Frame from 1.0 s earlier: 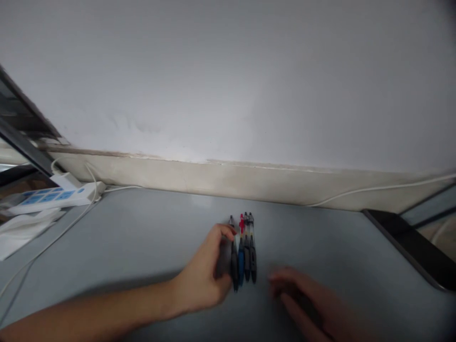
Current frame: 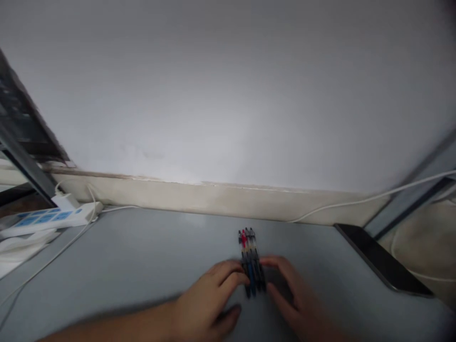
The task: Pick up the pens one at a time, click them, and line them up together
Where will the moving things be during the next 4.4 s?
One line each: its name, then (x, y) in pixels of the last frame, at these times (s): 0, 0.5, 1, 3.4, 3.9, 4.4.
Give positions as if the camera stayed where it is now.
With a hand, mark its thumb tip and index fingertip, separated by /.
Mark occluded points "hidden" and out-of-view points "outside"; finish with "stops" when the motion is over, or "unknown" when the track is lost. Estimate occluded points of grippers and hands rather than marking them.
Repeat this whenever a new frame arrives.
left hand: (234, 314)/(256, 288) outside (233, 333)/outside outside outside (238, 336)/outside
right hand: (273, 279)/(263, 264) (279, 299)/(273, 298) outside unknown

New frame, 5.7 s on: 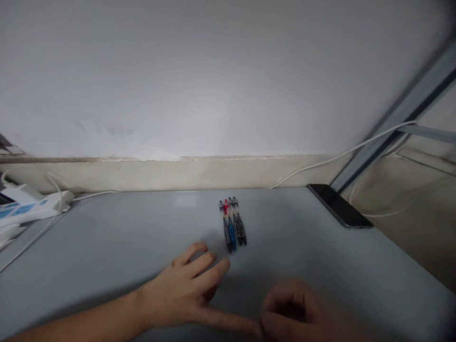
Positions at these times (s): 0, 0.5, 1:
left hand: (218, 276)/(266, 328) (223, 289)/(263, 329) (226, 295)/(244, 293)

